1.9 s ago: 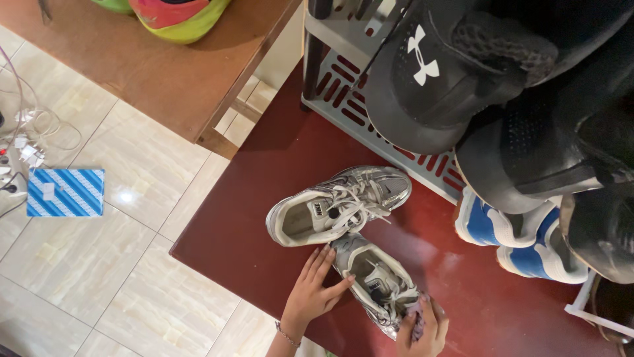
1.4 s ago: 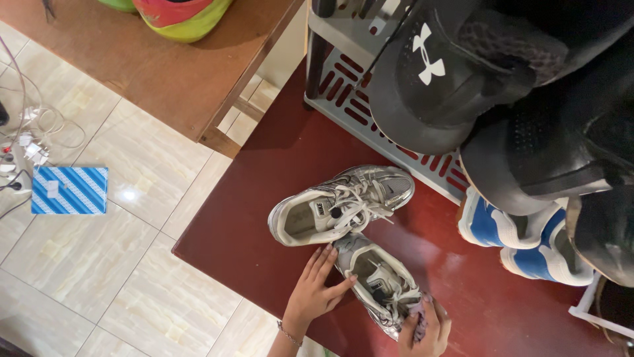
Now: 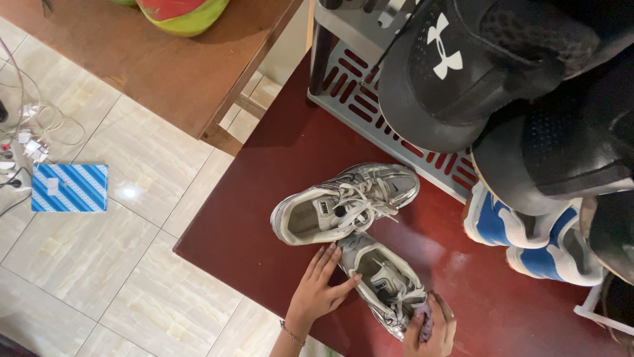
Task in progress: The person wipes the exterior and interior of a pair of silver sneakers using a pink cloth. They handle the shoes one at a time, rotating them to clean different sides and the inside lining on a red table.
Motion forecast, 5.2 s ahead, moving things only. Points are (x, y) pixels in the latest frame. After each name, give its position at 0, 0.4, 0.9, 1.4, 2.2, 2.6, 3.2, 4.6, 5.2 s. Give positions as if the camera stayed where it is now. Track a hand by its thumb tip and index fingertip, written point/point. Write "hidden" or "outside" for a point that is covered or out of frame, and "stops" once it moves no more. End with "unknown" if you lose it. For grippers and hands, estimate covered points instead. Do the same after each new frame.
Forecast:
pink cloth: (424, 319) (423, 316) (428, 319) (416, 317) (412, 307) (423, 325) (423, 331) (425, 304) (411, 298)
silver sneaker: (386, 287) (385, 285) (387, 288) (389, 292) (408, 303) (388, 295) (390, 290) (391, 288) (400, 278)
left hand: (346, 284)/(361, 277) (344, 284)/(361, 276) (344, 284)/(359, 275) (352, 296)/(353, 274) (391, 292)/(382, 278) (357, 284)/(380, 268) (379, 280)/(370, 272) (380, 295)/(380, 281) (399, 302)/(397, 287)
right hand: (422, 311)/(434, 298) (422, 310)/(433, 296) (425, 308)/(435, 293) (400, 329)/(426, 311) (402, 332)/(409, 306) (415, 331)/(428, 318) (411, 325)/(419, 319) (417, 313)/(432, 300) (392, 304)/(419, 288)

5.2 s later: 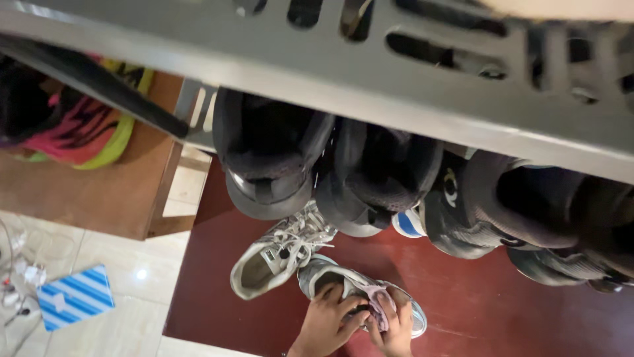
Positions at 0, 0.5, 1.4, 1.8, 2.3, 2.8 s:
pink cloth: (380, 303) (381, 305) (382, 299) (386, 304) (382, 307) (403, 300)
silver sneaker: (361, 296) (355, 300) (357, 299) (370, 302) (379, 307) (369, 302)
left hand: (364, 317)/(361, 304) (365, 312)/(361, 305) (367, 326)/(358, 316) (372, 327)/(363, 317) (373, 332)/(363, 317) (372, 319)/(358, 307)
right hand: (369, 314)/(382, 294) (371, 315)/(384, 294) (375, 307)/(384, 289) (379, 313)/(389, 296) (379, 315)/(386, 308) (401, 314)/(410, 295)

